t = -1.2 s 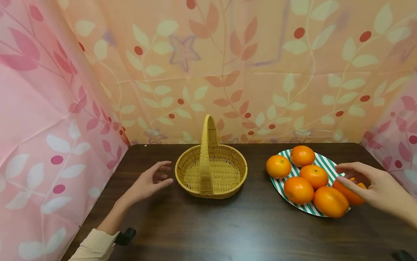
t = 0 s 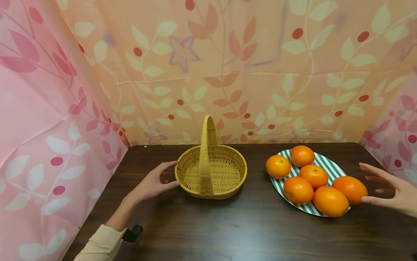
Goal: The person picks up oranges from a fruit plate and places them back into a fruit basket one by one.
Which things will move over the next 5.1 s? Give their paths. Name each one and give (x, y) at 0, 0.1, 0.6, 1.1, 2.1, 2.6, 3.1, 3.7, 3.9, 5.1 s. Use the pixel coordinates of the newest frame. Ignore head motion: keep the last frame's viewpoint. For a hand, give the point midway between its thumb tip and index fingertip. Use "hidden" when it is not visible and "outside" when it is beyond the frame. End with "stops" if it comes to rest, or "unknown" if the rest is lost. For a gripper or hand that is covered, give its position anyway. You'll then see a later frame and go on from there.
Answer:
orange: (350, 190) (350, 190) (350, 189) (360, 179) (317, 157) (296, 155) (271, 154) (248, 159) (243, 161) (222, 170)
right hand: (363, 181) (360, 181) (353, 188) (363, 177) (322, 158) (301, 154) (275, 153) (251, 158) (245, 160) (222, 171)

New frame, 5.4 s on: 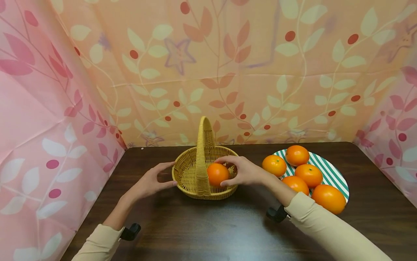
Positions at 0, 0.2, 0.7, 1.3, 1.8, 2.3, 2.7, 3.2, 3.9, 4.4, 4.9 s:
orange: (329, 199) (329, 199) (329, 199) (329, 199) (329, 199) (329, 199) (329, 199) (328, 199) (325, 199) (333, 198) (338, 194)
right hand: (217, 175) (217, 175) (238, 164) (281, 155) (308, 163) (332, 175) (336, 188) (334, 199) (339, 193) (335, 195) (338, 193)

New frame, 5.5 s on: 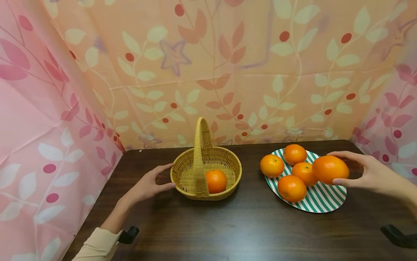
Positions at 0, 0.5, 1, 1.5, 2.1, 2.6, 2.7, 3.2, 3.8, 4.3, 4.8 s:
orange: (330, 170) (308, 161) (278, 156) (249, 160) (234, 164) (227, 168) (216, 170) stops
right hand: (331, 170) (310, 162) (279, 156) (250, 159) (232, 164) (232, 163) (236, 161) (263, 156) (297, 160) (310, 170) (317, 171)

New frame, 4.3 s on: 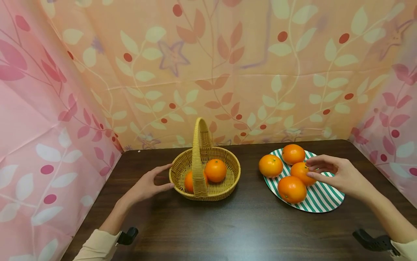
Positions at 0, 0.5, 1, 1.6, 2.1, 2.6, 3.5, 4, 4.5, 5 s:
orange: (303, 173) (303, 173) (303, 173) (304, 174) (307, 172) (317, 165) (294, 152) (279, 152) (262, 154) (243, 159)
right hand: (309, 170) (316, 171) (315, 173) (310, 175) (312, 174) (325, 166) (300, 153) (285, 153) (266, 154) (247, 159)

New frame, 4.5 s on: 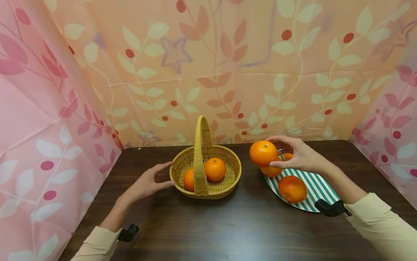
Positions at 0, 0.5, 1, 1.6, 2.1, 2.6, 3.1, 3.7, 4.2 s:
orange: (264, 153) (244, 158) (232, 163) (227, 171) (215, 181) stops
orange: (293, 189) (293, 189) (293, 189) (293, 189) (293, 189) (293, 189) (293, 189) (294, 189) (294, 177)
right hand: (268, 153) (248, 158) (235, 164) (235, 168) (280, 158) (305, 170) (302, 181) (297, 187) (298, 177)

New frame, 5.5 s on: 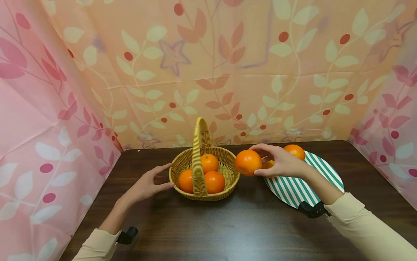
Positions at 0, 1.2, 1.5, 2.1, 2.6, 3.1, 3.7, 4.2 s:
orange: (248, 162) (229, 165) (221, 164) stops
right hand: (252, 163) (232, 166) (241, 165) (275, 160) (297, 159) (303, 153) (302, 149) (295, 153)

